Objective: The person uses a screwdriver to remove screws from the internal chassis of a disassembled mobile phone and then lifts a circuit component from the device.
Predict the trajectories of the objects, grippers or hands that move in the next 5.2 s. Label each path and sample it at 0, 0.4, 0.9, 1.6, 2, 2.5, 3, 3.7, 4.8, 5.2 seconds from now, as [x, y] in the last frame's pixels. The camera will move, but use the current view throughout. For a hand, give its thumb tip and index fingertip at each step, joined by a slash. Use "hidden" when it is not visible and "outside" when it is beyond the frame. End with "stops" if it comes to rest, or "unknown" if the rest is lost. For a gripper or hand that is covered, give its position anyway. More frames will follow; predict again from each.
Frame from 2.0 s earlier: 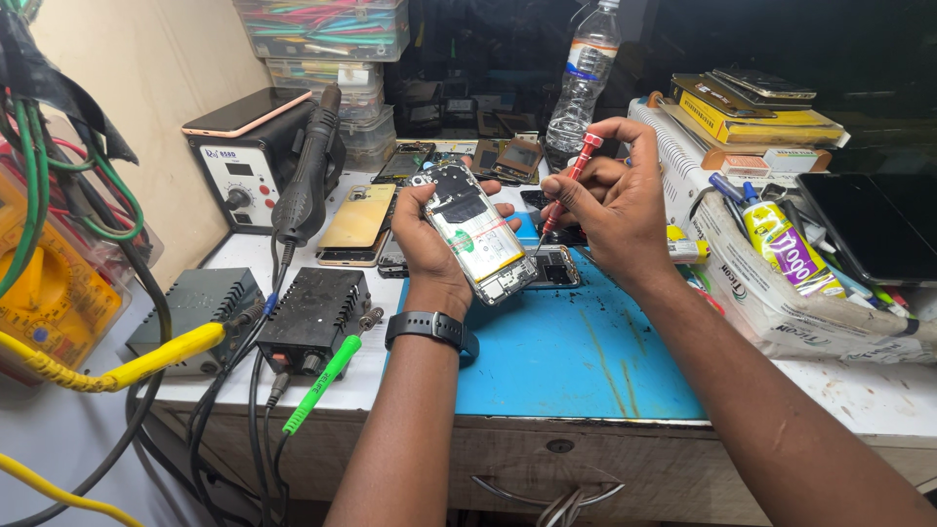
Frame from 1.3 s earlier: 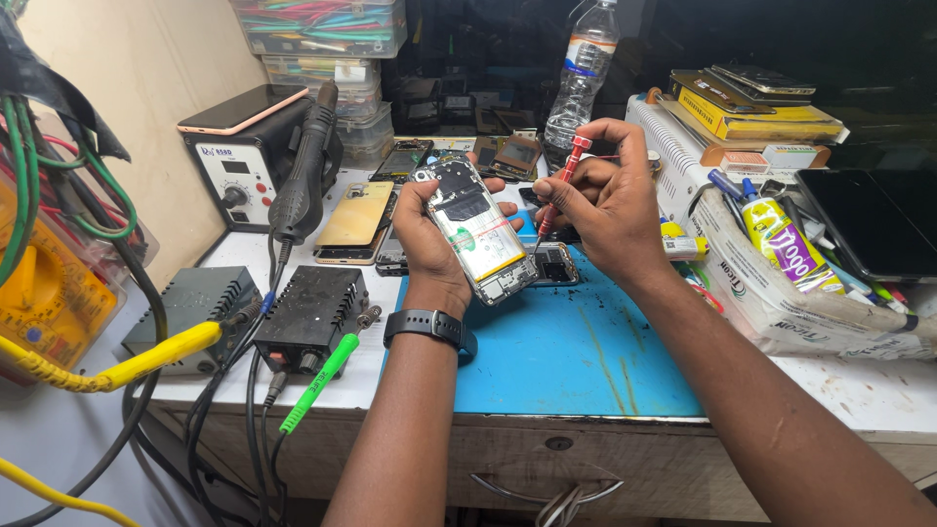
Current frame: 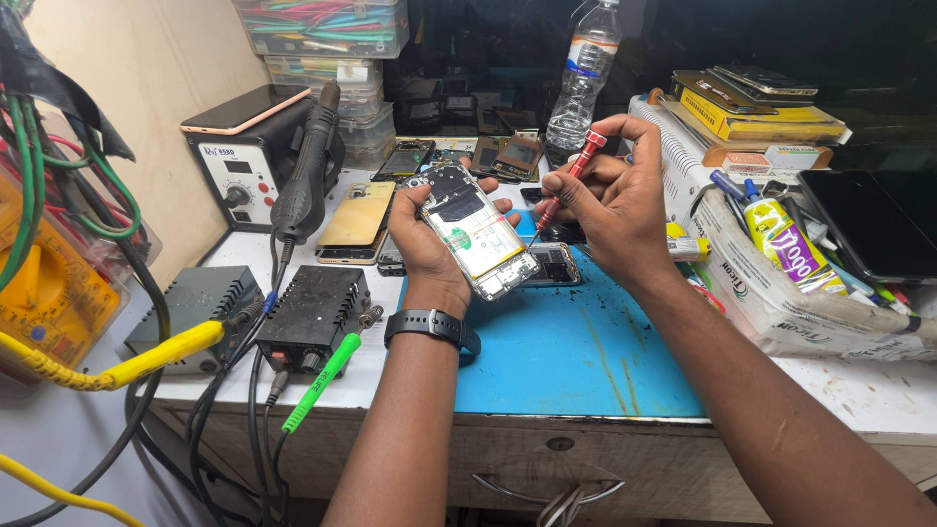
opened smartphone with exposed battery: [471, 230] [471, 230] [471, 230] [469, 229] [470, 230] [470, 230] [474, 232] [510, 259] stops
red precision screwdriver: [565, 186] [565, 186] [569, 183] [570, 182] [570, 183] [568, 184] [573, 180] [595, 168] stops
left hand: [423, 188]/[466, 158] [423, 188]/[467, 158] [422, 189]/[466, 158] [419, 190]/[465, 159] [420, 190]/[465, 159] [420, 190]/[465, 159] [425, 180]/[472, 168] [539, 210]/[549, 215] [537, 220]/[546, 209] [535, 218]/[545, 208]
right hand: [556, 175]/[595, 133] [555, 175]/[596, 134] [559, 170]/[600, 131] [564, 166]/[603, 130] [563, 165]/[603, 130] [560, 172]/[602, 132] [565, 167]/[610, 127] [589, 147]/[636, 117] [578, 160]/[627, 123] [579, 156]/[630, 122]

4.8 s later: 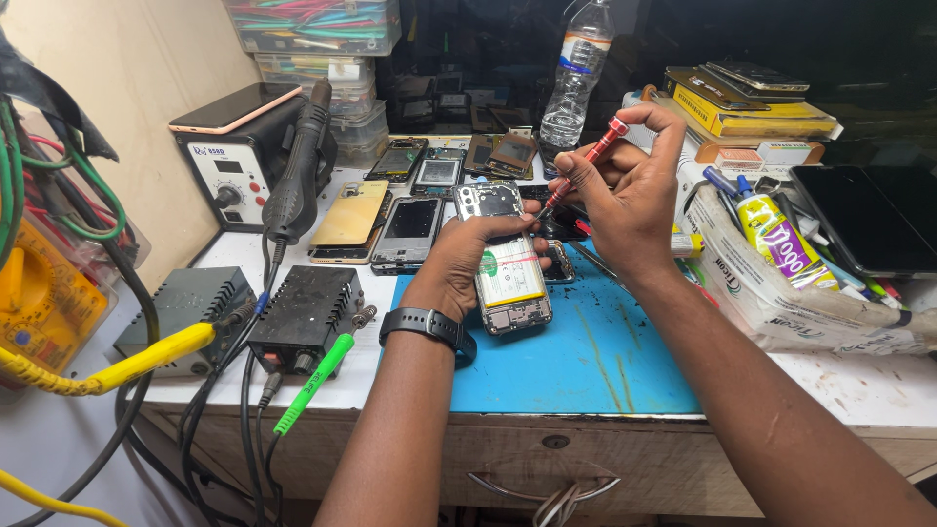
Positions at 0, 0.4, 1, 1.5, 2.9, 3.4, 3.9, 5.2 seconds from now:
opened smartphone with exposed battery: [504, 258] [504, 257] [502, 255] [468, 241] [465, 240] stops
red precision screwdriver: [577, 171] [580, 170] [581, 169] [571, 175] [548, 200] [540, 194] stops
left hand: [529, 219]/[539, 208] [528, 218]/[537, 207] [528, 213]/[535, 198] [389, 179]/[479, 190] [385, 189]/[474, 188] [380, 193]/[469, 185] [379, 193]/[466, 187] [377, 196]/[461, 188]
right hand: [569, 158]/[617, 122] [570, 155]/[621, 120] [570, 155]/[626, 124] [560, 167]/[608, 125] [536, 192]/[576, 153] [548, 193]/[570, 154] [526, 201]/[565, 150] [535, 205]/[559, 151]

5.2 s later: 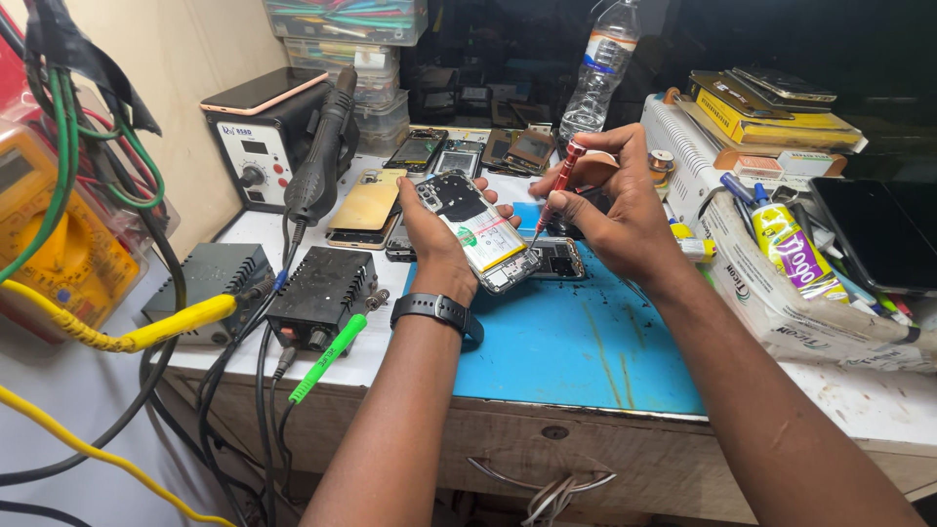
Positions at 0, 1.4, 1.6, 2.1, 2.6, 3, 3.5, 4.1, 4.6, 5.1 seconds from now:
opened smartphone with exposed battery: [476, 230] [445, 212] [445, 214] [443, 208] [466, 205] [472, 213] [519, 251] stops
red precision screwdriver: [555, 192] [555, 233] [538, 233] [551, 205] [567, 173] [568, 181] [595, 170] [586, 178] [561, 197] [560, 201]
left hand: [398, 183]/[481, 179] [371, 196]/[435, 155] [370, 196]/[436, 156] [365, 183]/[439, 149] [389, 157]/[482, 131] [396, 161]/[483, 151] [495, 160]/[564, 205] [503, 158]/[573, 198] [490, 171]/[551, 196] [489, 170]/[554, 200]
right hand: [554, 199]/[581, 146] [544, 245]/[543, 232] [523, 245]/[526, 233] [519, 237]/[523, 223] [556, 185]/[562, 183] [539, 191]/[543, 193] [563, 172]/[565, 179] [573, 181]/[565, 185] [557, 203]/[544, 195] [557, 206]/[542, 204]

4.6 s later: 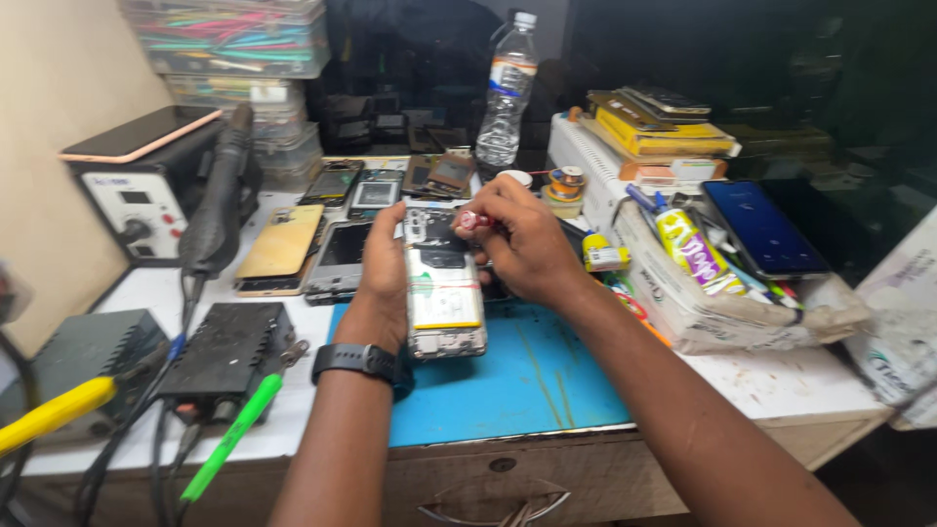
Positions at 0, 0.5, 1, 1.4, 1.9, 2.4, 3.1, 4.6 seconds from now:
opened smartphone with exposed battery: [442, 281] [449, 281] [452, 285] [452, 287] [453, 288] [452, 288] [458, 297] [450, 290]
red precision screwdriver: [477, 224] [477, 228] [475, 236] [481, 233] [512, 184] [498, 197] [507, 192] [514, 188]
left hand: [405, 203]/[469, 223] [404, 202]/[471, 227] [408, 204]/[474, 225] [411, 206]/[473, 234] [415, 208]/[486, 240] [419, 206]/[487, 238] [453, 230]/[495, 248] [453, 224]/[481, 242]
right hand: [474, 230]/[460, 223] [475, 233]/[460, 232] [479, 243]/[456, 240] [470, 246]/[455, 243] [519, 172]/[542, 149] [490, 186]/[529, 151] [504, 178]/[543, 147] [513, 174]/[551, 147]

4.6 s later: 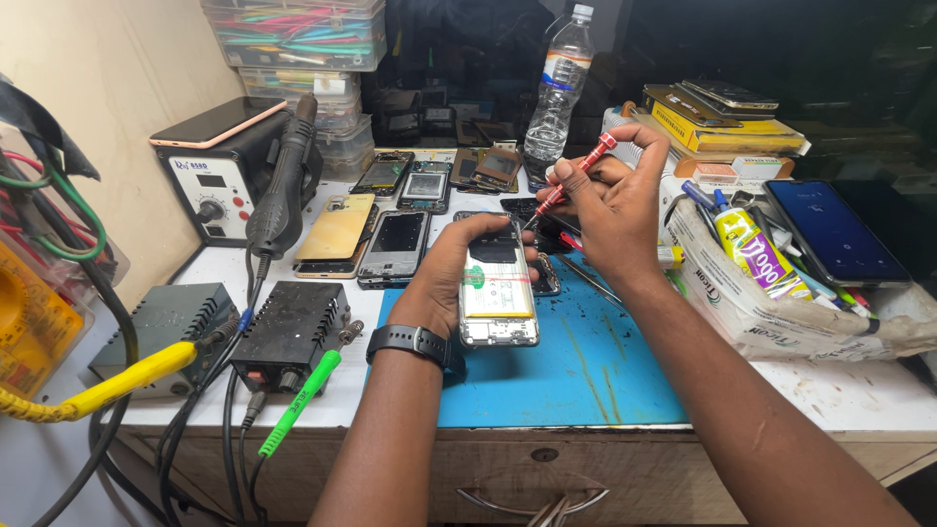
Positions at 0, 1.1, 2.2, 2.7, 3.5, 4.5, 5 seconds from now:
red precision screwdriver: [567, 180] [549, 192] [538, 205] [533, 200] [893, 214] [932, 214] [917, 220]
left hand: [503, 215]/[529, 234] [474, 186]/[530, 212] [481, 193]/[534, 225] [482, 194]/[537, 229] [466, 194]/[517, 224] stops
right hand: [567, 165]/[607, 138] [547, 178]/[587, 149] [528, 191]/[569, 160] [531, 193]/[559, 157] [895, 219]/[880, 240] outside/[920, 250] [924, 230]/[915, 250]

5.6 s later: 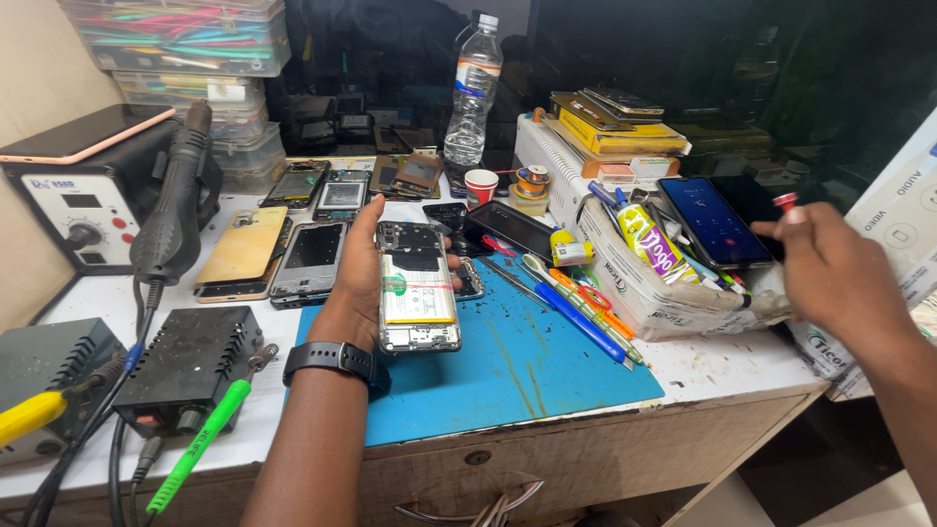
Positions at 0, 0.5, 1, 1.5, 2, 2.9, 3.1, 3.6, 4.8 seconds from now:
opened smartphone with exposed battery: [416, 284] [379, 258] [367, 251] [345, 242] [351, 242] [363, 244] [364, 243] [364, 244] [395, 256]
red precision screwdriver: [788, 203] [561, 201] [461, 246] [468, 269] [483, 256] [511, 260] [506, 264] [499, 256] [454, 219]
dark phone back cover: [467, 278] [467, 278] [436, 273] [439, 276] [445, 289] [449, 292] [448, 294] [447, 294] [471, 292]
left hand: [378, 200]/[438, 226] [289, 176]/[400, 179] [246, 183]/[380, 162] [213, 207]/[329, 164] [222, 204]/[336, 170] [236, 195]/[353, 175] [236, 194]/[354, 174] [240, 193]/[355, 178] [293, 178]/[394, 193]
right hand: [791, 213]/[787, 231] [570, 221]/[566, 213] [446, 267]/[449, 253] [457, 302]/[461, 279] [469, 282]/[472, 277] [508, 297]/[508, 285] [510, 301]/[505, 289] [485, 291]/[494, 282] [445, 241]/[455, 258]

